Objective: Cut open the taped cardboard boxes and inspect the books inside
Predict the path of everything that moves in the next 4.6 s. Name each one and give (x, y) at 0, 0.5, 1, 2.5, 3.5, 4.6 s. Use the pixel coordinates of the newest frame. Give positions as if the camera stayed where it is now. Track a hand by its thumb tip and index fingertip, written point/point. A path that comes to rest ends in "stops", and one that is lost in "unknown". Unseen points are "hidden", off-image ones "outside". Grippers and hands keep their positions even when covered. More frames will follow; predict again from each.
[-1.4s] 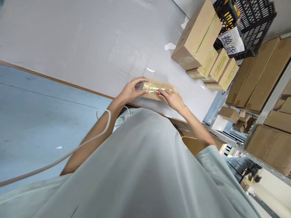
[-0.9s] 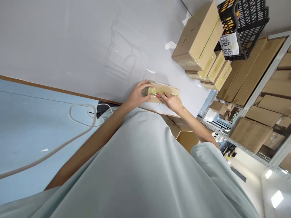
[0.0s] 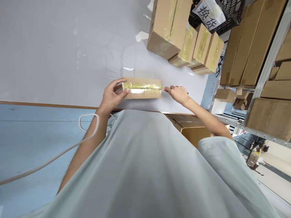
small taped cardboard box: (142, 88) (123, 82) hidden (168, 90) stops
red and black utility knife: (167, 90) (164, 95) hidden (164, 100) (164, 104) (164, 105)
left hand: (131, 90)/(126, 81) (105, 84)/(95, 75) unknown
right hand: (169, 91)/(167, 90) (158, 88)/(158, 92) unknown

